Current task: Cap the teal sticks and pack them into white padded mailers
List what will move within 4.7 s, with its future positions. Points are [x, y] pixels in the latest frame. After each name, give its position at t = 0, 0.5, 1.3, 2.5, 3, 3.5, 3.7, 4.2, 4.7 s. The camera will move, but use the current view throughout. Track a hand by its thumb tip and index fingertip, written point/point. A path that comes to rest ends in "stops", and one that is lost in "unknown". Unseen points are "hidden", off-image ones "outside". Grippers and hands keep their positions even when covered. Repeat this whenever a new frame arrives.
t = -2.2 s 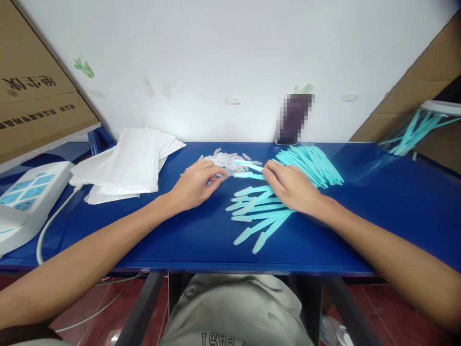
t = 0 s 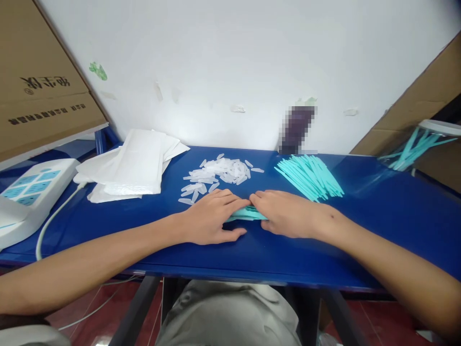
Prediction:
bunch of capped teal sticks: [249, 211] [285, 164] hidden [261, 198] [269, 203] [278, 209] [260, 228] [265, 216] [258, 177]
white padded mailer: [140, 161] [145, 173] [142, 65] [184, 152] [200, 159] [209, 144] [212, 164] [215, 184] [196, 183]
left hand: [246, 233]/[254, 205] [184, 149]/[172, 133] [173, 137]/[134, 68] [182, 129]/[205, 146] [189, 140]/[213, 146] [201, 202]/[191, 152] [215, 196]/[232, 154] [211, 198]/[227, 166] [213, 198]/[220, 172]
right hand: [262, 221]/[255, 213] [260, 169]/[268, 173] unknown

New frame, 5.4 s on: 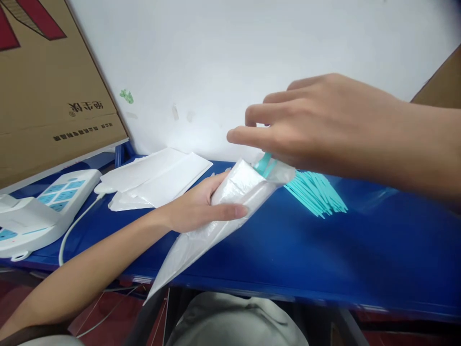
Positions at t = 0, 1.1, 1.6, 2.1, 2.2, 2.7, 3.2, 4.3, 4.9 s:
white padded mailer: [215, 219] hidden hidden [370, 199] stops
white padded mailer: [171, 179] [176, 182] [179, 177] [189, 147] [210, 153] [278, 248] [269, 255] [277, 271] [277, 266]
bunch of teal sticks: hidden hidden hidden hidden hidden hidden hidden [274, 200] [269, 220]
left hand: [254, 209]/[257, 188] [201, 171]/[197, 157] [197, 175]/[191, 163] [197, 155]/[191, 131] [210, 167]/[206, 135] [271, 258]/[288, 244] [275, 279]/[283, 253] [274, 290]/[282, 266] [253, 215]/[233, 228]

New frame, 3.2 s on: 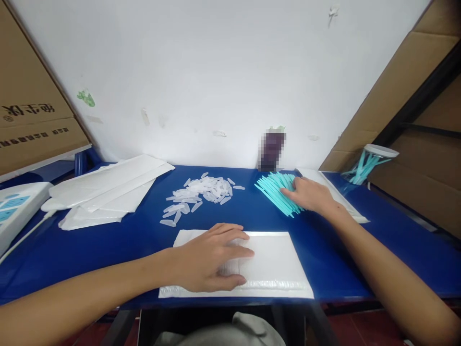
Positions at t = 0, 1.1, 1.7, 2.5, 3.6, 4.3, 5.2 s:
white padded mailer: [238, 263] [244, 279] [242, 272] stops
bunch of teal sticks: hidden [248, 205] [241, 226] [241, 217] [243, 224] [240, 220] [239, 221]
left hand: [244, 288]/[255, 258] [242, 300]/[252, 272] [222, 225]/[202, 239] [226, 241]/[237, 211] [223, 246]/[234, 221] [222, 246]/[234, 213] [222, 245]/[231, 213]
right hand: [282, 187]/[294, 192] [257, 215]/[264, 220] [247, 231]/[247, 223] [249, 220]/[245, 219] [254, 231]/[243, 226] [252, 222]/[244, 224] [249, 230]/[241, 222]

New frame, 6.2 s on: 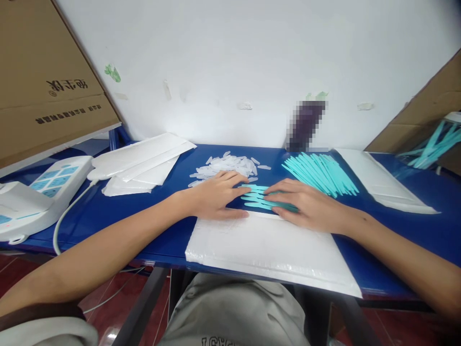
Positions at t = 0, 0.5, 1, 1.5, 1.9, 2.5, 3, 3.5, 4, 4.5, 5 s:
right hand: [274, 208]/[263, 201] [276, 203]/[263, 196] [277, 201]/[267, 199] [278, 199]/[270, 197] [277, 207]/[265, 201] [275, 213]/[262, 197] [274, 210]/[263, 194] [284, 185]/[285, 175] [282, 188]/[283, 175] [283, 186]/[284, 173] [291, 179]/[287, 173]

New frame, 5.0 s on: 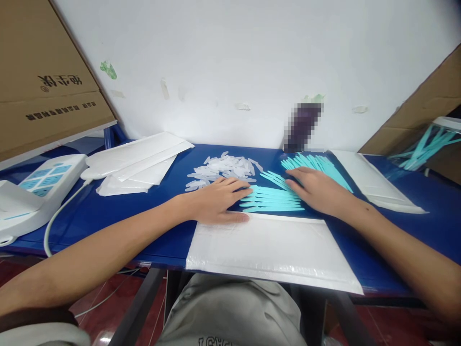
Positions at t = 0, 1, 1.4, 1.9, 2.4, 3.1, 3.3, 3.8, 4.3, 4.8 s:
small bunch of teal sticks: [277, 180] [278, 179] [276, 179] [275, 182] [271, 185] [276, 183] [274, 175] [283, 156] [269, 173] [274, 168]
left hand: [249, 220]/[256, 194] [249, 221]/[257, 194] [250, 221]/[259, 195] [248, 199]/[257, 185] [243, 197]/[249, 181] [243, 204]/[244, 182] [247, 216]/[253, 185] [242, 178]/[234, 182] [245, 181]/[233, 182] [235, 185]/[239, 183]
right hand: [288, 180]/[285, 174] [285, 180]/[286, 181] [283, 185]/[277, 178] [282, 185]/[276, 181] [276, 187]/[266, 181] [274, 185]/[288, 190] [274, 179]/[285, 186] [288, 161]/[292, 170] [275, 175]/[283, 183] [280, 169]/[282, 175]

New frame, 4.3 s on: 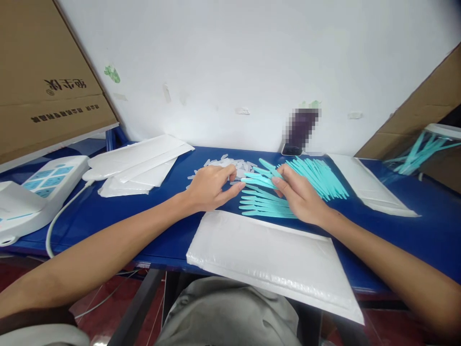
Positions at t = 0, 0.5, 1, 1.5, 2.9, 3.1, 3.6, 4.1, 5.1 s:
left hand: [244, 184]/[232, 185] [234, 188]/[238, 186] [230, 187]/[234, 190] [248, 182]/[243, 181] [233, 186]/[237, 179] [237, 188]/[226, 189] [230, 186]/[236, 186] [231, 188]/[244, 184] [237, 172]/[241, 165]
right hand: [273, 178]/[280, 186] [278, 173]/[279, 178] [276, 174]/[275, 176] [275, 175]/[279, 183] [277, 171]/[285, 179] [274, 174]/[280, 183] [270, 178]/[276, 187] [273, 175]/[283, 185] [275, 174]/[276, 182]

